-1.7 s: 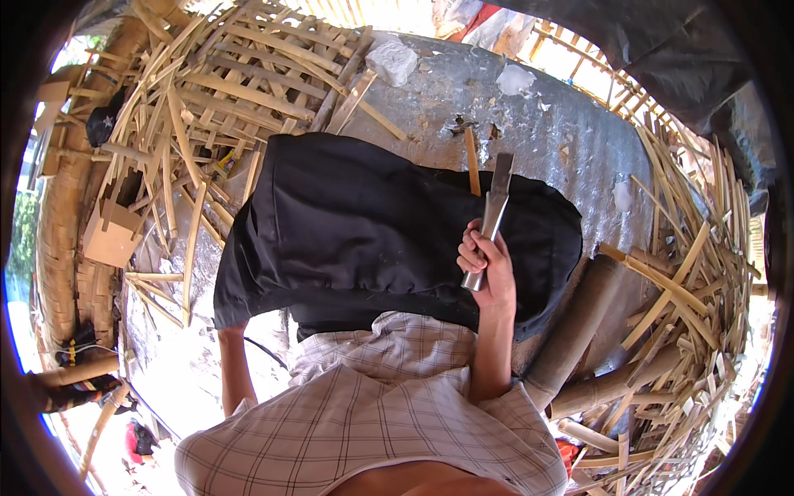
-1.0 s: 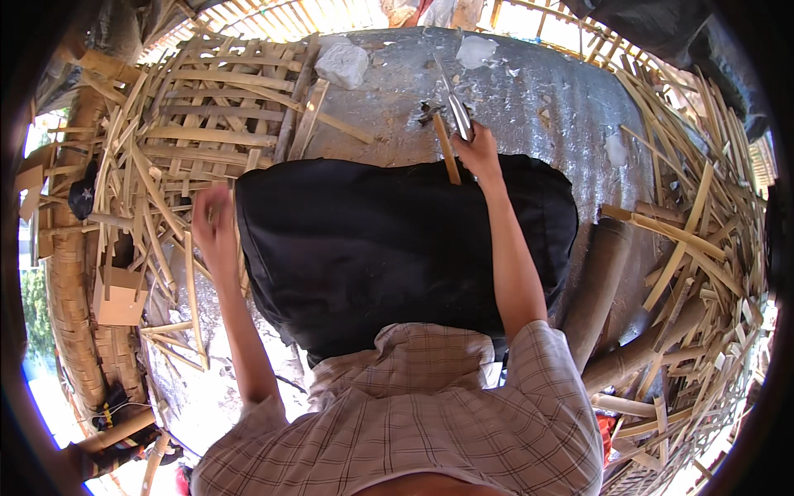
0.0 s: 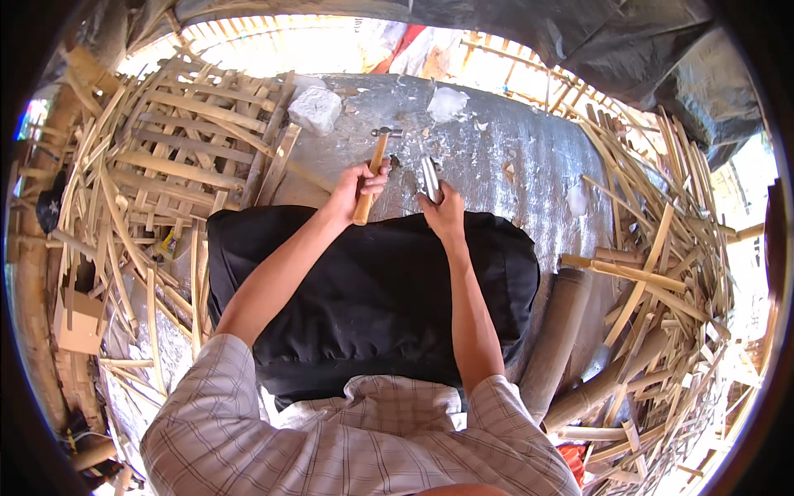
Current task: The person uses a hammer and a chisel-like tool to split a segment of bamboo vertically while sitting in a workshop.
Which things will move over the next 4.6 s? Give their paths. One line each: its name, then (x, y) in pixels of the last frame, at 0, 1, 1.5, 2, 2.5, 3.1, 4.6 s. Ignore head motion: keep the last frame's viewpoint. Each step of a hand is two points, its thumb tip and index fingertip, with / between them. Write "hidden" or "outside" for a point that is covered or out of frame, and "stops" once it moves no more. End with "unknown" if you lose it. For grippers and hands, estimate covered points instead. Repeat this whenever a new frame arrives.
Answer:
steel chisel-like blade: (426, 162) (406, 179) (399, 187) (400, 190) (399, 184) stops
wooden-handled hammer: (372, 174) (362, 191) (370, 193) (369, 191) (368, 191) (365, 190) (364, 200)
left hand: (371, 172)/(388, 161) (378, 175)/(380, 186) (385, 182)/(385, 191) (380, 171)/(380, 195) (377, 170)/(379, 196) stops
right hand: (420, 194)/(431, 195) (422, 189)/(407, 221) (403, 201)/(412, 204) (401, 201)/(421, 196) (399, 198)/(424, 195) (398, 203)/(421, 198) (396, 197)/(415, 195)

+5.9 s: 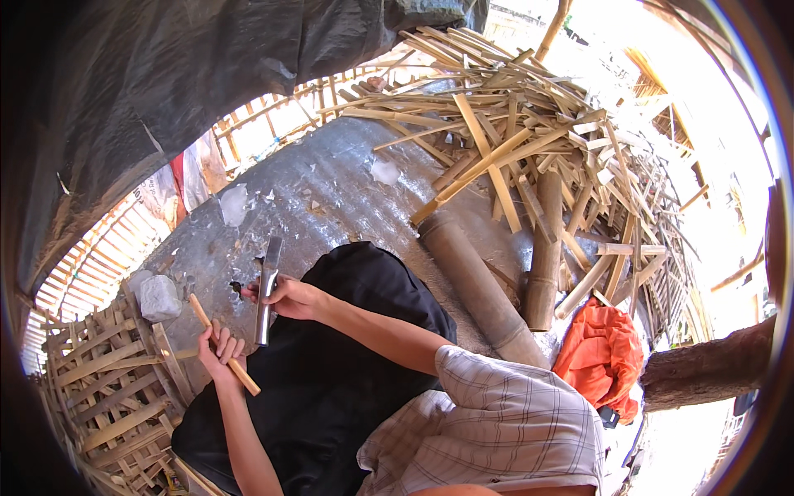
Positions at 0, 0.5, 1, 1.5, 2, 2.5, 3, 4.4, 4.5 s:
steel chisel-like blade: (267, 288) (272, 257) (269, 282) (270, 257) (257, 265) (274, 270) (260, 269) (292, 260) (288, 258)
right hand: (263, 296)/(251, 277) (263, 271)/(259, 281) (257, 295)/(257, 298) (259, 299)/(251, 285) (263, 300)/(253, 282) (257, 295)/(256, 292) (259, 293)/(255, 277) (265, 313)/(268, 310) (265, 311)/(268, 310)

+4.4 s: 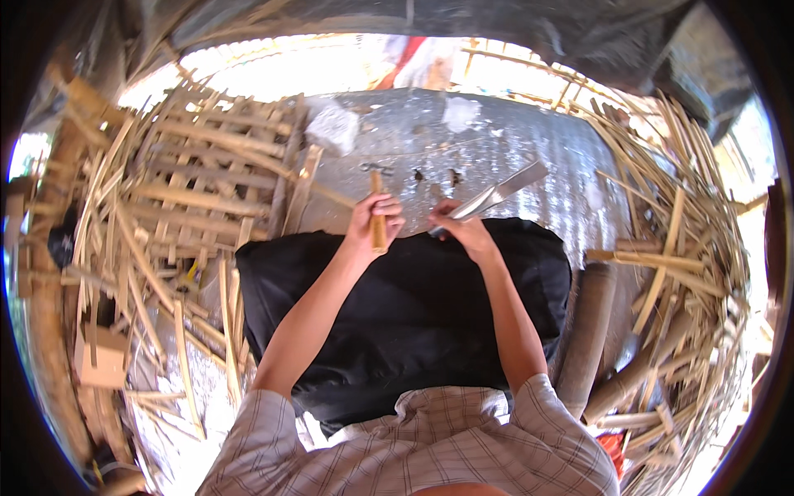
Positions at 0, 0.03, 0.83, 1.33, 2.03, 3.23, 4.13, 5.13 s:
steel chisel-like blade: (491, 198) (490, 194) (442, 173) (448, 179) (431, 186) (452, 185) (443, 177) (442, 185)
wooden-handled hammer: (377, 207) (380, 208) (395, 209) (400, 212) (397, 218) (389, 229) stops
flat bamboo slat: (301, 190) (301, 190) (301, 190) (301, 190) (301, 190) (301, 190) (267, 118) (73, 241)
left hand: (386, 193)/(374, 204) (388, 193)/(376, 204) (415, 203)/(407, 199) (417, 210)/(410, 201) (413, 211)/(403, 206) (346, 176)/(337, 168) (266, 42)/(253, 21) (76, 269)/(73, 251)
right hand: (431, 218)/(434, 218) (434, 216)/(435, 218) (446, 212)/(455, 206) (446, 204)/(456, 194) (444, 215)/(449, 203) (445, 217)/(452, 218) (436, 209)/(442, 211) (430, 208)/(437, 212)

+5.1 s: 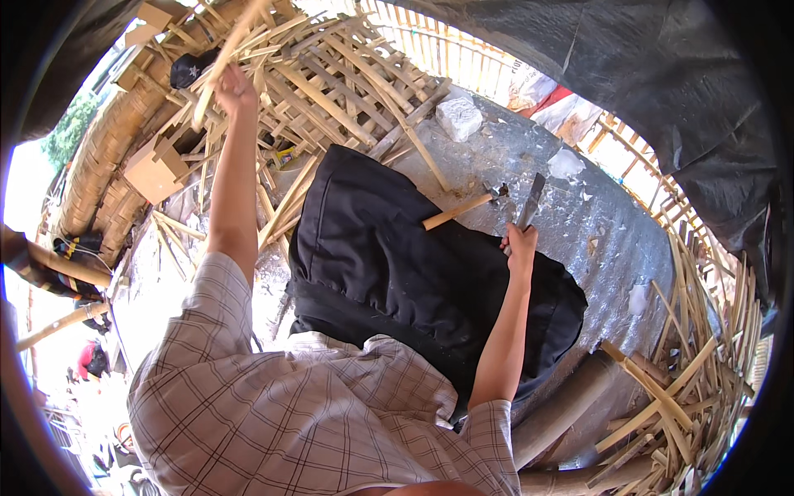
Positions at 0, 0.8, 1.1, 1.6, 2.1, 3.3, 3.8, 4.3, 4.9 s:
steel chisel-like blade: (527, 211) (532, 222) (523, 199) (523, 212) (641, 341) (633, 357) hidden hidden (650, 107)
wooden-handled hammer: (460, 210) (460, 210) (460, 210) (463, 204) (464, 193) (472, 195) (481, 196) (478, 190) (481, 188)
thick bamboo segment: (562, 407) (562, 407) (562, 407) (562, 407) (562, 407) (547, 441) (578, 478) (658, 254) (537, 133)
left hand: (214, 78)/(222, 66) (463, 170)/(464, 166) (476, 215)/(482, 196) (456, 207)/(467, 190) (460, 194)/(454, 192) (469, 198)/(465, 191) (480, 203)/(482, 194) (482, 199)/(472, 199) (487, 201)/(475, 201)
right hand: (508, 222)/(511, 229) (513, 240)/(518, 245) (501, 221)/(513, 216) (505, 227)/(508, 231) (597, 333)/(601, 334) (618, 380)/(628, 387) unknown

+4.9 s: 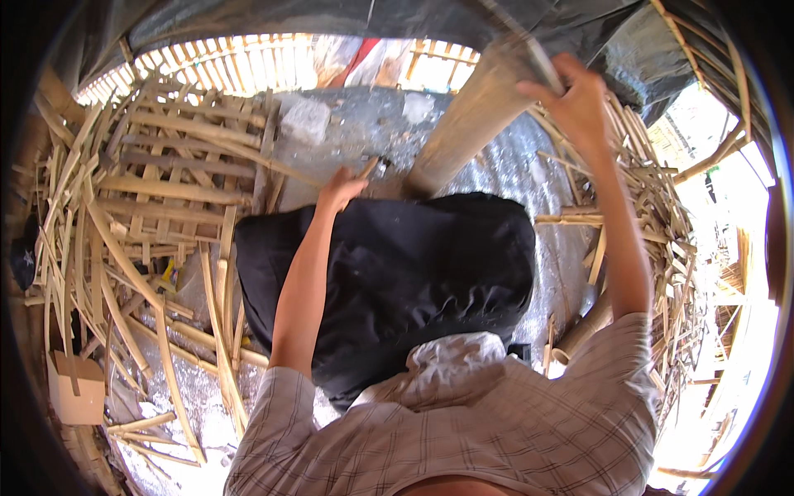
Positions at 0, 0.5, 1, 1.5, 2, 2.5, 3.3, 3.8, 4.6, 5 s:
steel chisel-like blade: (531, 47) (410, 149) (429, 134) (501, 38) (490, 32) (490, 31) (502, 23) (496, 32) (498, 47) (506, 56)
wooden-handled hammer: (361, 177) (353, 184) (353, 190) (349, 176) (357, 165) (361, 139) (338, 171) (322, 162) (336, 146) (323, 147)
thick bamboo segment: (471, 119) (481, 108) (471, 102) (458, 99) (448, 108) (444, 106) (438, 106) (443, 110) (446, 120) (442, 128)
left hand: (365, 183)/(355, 190) (358, 188)/(351, 194) (363, 184)/(362, 190) (359, 175)/(353, 178) (372, 165)/(361, 170) (342, 137)/(370, 155) (332, 140)/(328, 162) (333, 145)/(333, 151) (321, 145)/(366, 164) (311, 150)/(351, 157)
right hand: (520, 88)/(540, 71) (467, 129)/(472, 91) (476, 104)/(481, 70) (510, 67)/(507, 32) (504, 61)/(500, 24) (504, 59)/(499, 21) (500, 44)/(505, 18) (498, 50)/(503, 23) (507, 73)/(506, 30) (504, 67)/(511, 36)

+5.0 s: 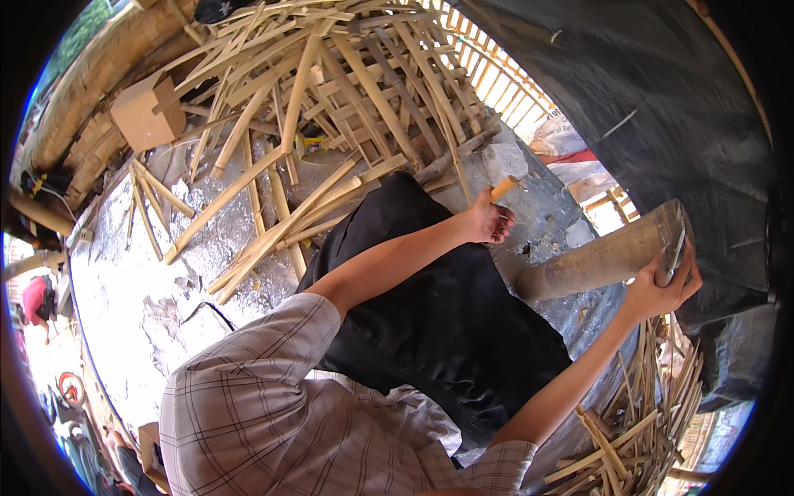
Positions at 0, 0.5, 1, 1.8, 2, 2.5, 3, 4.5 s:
steel chisel-like blade: (672, 252) (665, 259) (685, 229) (682, 231) (679, 240) (676, 250) (690, 297) (659, 320)
wooden-handled hammer: (500, 192) (465, 175) (457, 174) (460, 171) (461, 170) (462, 171) (463, 173) (483, 204)
thick bamboo segment: (600, 258) (605, 267) (605, 254) (596, 249) (593, 257) (592, 260) (608, 275) (617, 304)
left hand: (489, 185)/(510, 218) (466, 171)/(483, 188) (459, 169)/(479, 188) (464, 169)/(479, 186) (465, 171)/(479, 188) (465, 171)/(479, 190) (466, 171)/(480, 191) (489, 197)/(499, 210)
right hand: (665, 259)/(687, 239) (669, 265)/(687, 248) (675, 240)/(690, 226) (677, 230)/(691, 216) (677, 241)/(692, 221) (676, 245)/(693, 225) (677, 283)/(696, 286) (661, 339)/(691, 333)

